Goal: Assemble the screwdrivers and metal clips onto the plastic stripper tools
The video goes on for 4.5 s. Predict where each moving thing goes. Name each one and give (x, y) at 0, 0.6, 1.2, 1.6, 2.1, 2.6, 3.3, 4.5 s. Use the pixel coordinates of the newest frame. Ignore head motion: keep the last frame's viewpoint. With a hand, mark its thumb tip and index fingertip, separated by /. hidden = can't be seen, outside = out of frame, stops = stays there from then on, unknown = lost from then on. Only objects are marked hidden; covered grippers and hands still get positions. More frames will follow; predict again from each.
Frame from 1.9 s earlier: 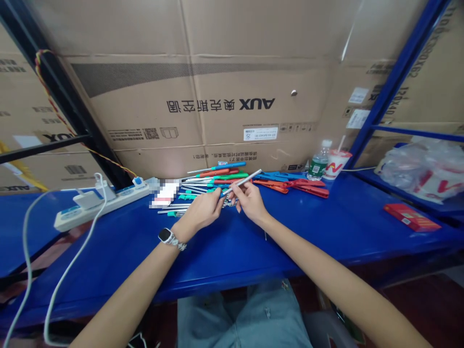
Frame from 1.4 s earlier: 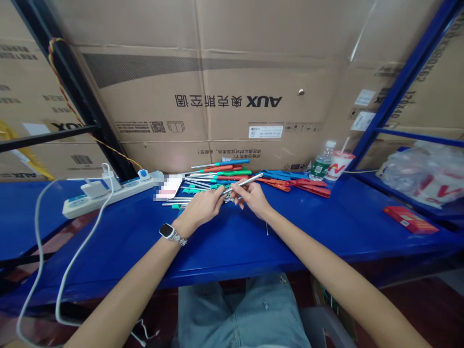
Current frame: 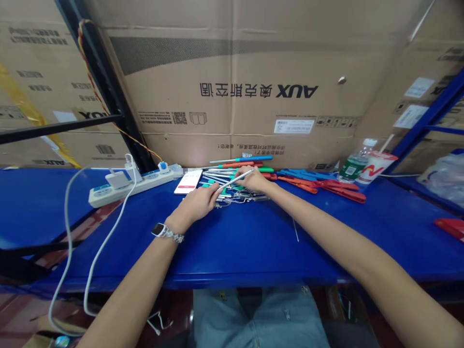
blue plastic tool handle: (199, 198) (212, 203) (222, 200) (228, 198) (239, 187) (240, 189) (243, 195) (242, 192)
metal shaft with teal end: (236, 180) (249, 189) (257, 185) (261, 183) (286, 171) (282, 164) (275, 163) (280, 162)
left hand: (222, 191)/(218, 198) (233, 198)/(228, 204) (238, 196)/(233, 197) (234, 201)/(237, 185) (235, 197)/(233, 190) (238, 197)/(234, 200) (248, 202)/(242, 209) (240, 203)/(236, 206)
right hand: (234, 182)/(237, 182) (267, 180)/(264, 184) (254, 184)/(254, 185) (231, 188)/(245, 196) (257, 169)/(261, 180) (263, 168)/(262, 175) (253, 176)/(254, 179) (257, 173)/(253, 181)

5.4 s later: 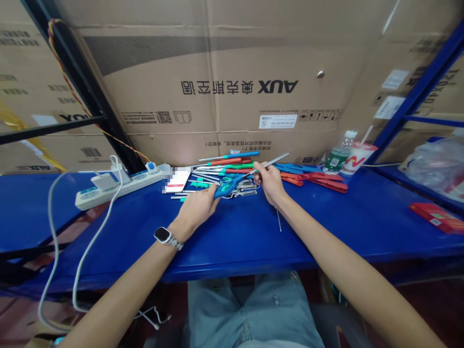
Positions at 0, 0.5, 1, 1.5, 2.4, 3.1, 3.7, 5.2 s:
blue plastic tool handle: (224, 189) (223, 188) (219, 191) (208, 197) (184, 209) (182, 210) hidden (176, 207)
metal shaft with teal end: (269, 163) (263, 164) (261, 166) (247, 173) (245, 175) (243, 180) (247, 178) (232, 180)
left hand: (216, 196)/(214, 193) (219, 197)/(214, 195) (215, 197)/(210, 198) (227, 194)/(226, 184) (222, 191)/(222, 188) (223, 192)/(220, 191) (225, 193)/(222, 190) (216, 192)/(214, 191)
right hand: (251, 158)/(257, 169) (245, 161)/(246, 175) (241, 169)/(243, 177) (226, 176)/(231, 181) (237, 170)/(241, 178) (225, 181)/(230, 188) (232, 175)/(239, 177) (260, 154)/(264, 165)

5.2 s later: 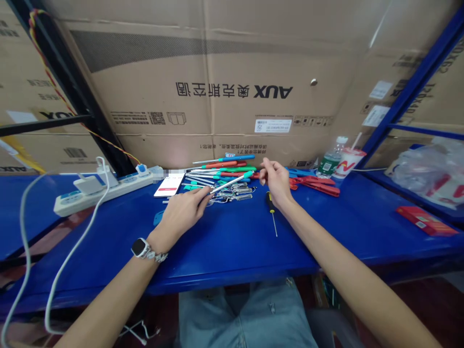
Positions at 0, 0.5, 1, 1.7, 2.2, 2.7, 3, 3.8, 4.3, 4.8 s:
blue plastic tool handle: (168, 213) (172, 212) (171, 213) (172, 209) (163, 209) (229, 206) (230, 208) (227, 214) (232, 219) (231, 219)
metal shaft with teal end: (227, 185) (232, 185) (234, 184) (235, 180) (230, 177) (206, 142) (190, 201) (180, 215) stops
left hand: (210, 196)/(208, 195) (215, 197)/(213, 197) (217, 196)/(214, 197) (219, 192)/(215, 196) (211, 189)/(206, 193) (220, 162)/(228, 171) (213, 187)/(221, 199) (227, 224)/(224, 209) (222, 225)/(215, 196) (227, 228)/(229, 212)
right hand: (256, 158)/(259, 169) (246, 166)/(248, 176) (249, 164)/(251, 173) (250, 164)/(250, 173) (228, 193)/(233, 191) (218, 205)/(223, 194) (228, 216)/(226, 208) (231, 217)/(227, 211) (238, 199)/(231, 195) (238, 220)/(235, 214)

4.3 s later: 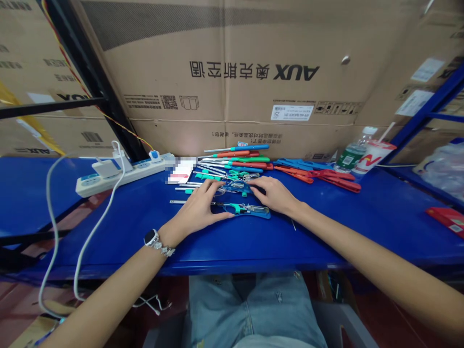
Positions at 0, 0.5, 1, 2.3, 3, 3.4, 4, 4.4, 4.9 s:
blue plastic tool handle: (245, 209) (244, 209) (246, 209) (234, 209) (232, 210) (233, 209) (232, 209) (233, 210) (244, 208)
blue plastic handle cover: (238, 187) (260, 195) stops
left hand: (235, 214)/(228, 185) (241, 218)/(242, 202) (243, 215)/(246, 206) (213, 210)/(222, 205) (212, 206)/(220, 207) (206, 206)/(212, 206) (207, 210)/(214, 208) (207, 213)/(213, 210) (208, 207)/(212, 205)
right hand: (252, 190)/(244, 185) (251, 210)/(248, 204) (253, 211)/(247, 205) (238, 214)/(232, 202) (232, 211)/(223, 207) (227, 209)/(223, 201) (223, 206)/(223, 208) (221, 207)/(222, 208) (223, 203)/(225, 203)

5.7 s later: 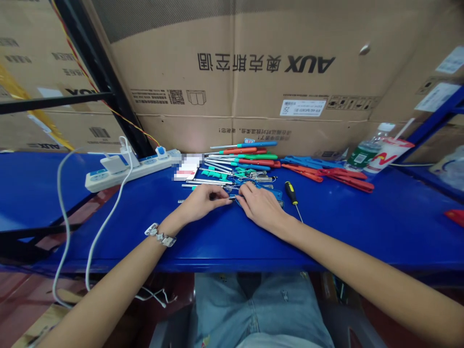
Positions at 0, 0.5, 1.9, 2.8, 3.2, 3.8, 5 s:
blue plastic tool handle: (258, 202) (254, 199) (259, 201) (259, 201) (259, 196) (251, 202) (244, 210)
metal shaft with teal end: (204, 199) (199, 195) (196, 201) (193, 198) (192, 195) (197, 204) (203, 202)
left hand: (232, 201)/(229, 202) (226, 197)/(228, 198) (225, 197)/(224, 202) (220, 197)/(223, 199) (221, 199)/(225, 203) (226, 203)/(228, 200) (230, 205)/(232, 201)
right hand: (237, 197)/(240, 195) (236, 199)/(229, 195) (237, 195)/(236, 198) (237, 195)/(236, 200) (237, 196)/(234, 200) (239, 198)/(233, 199) (233, 204)/(232, 208)

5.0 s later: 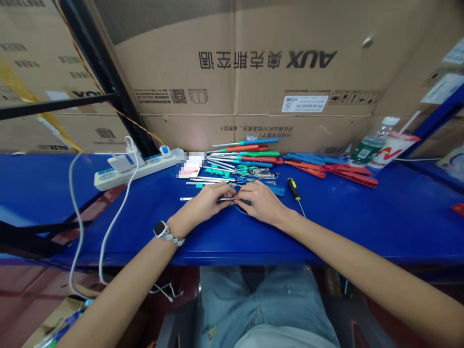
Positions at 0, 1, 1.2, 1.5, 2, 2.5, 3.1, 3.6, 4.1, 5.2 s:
left hand: (232, 201)/(234, 198) (222, 196)/(226, 196) (221, 196)/(225, 196) (221, 197)/(225, 196) (221, 196)/(224, 196) (225, 198)/(230, 199) (226, 200)/(231, 199) (226, 198)/(232, 197) (227, 197)/(233, 197) (228, 204)/(233, 204)

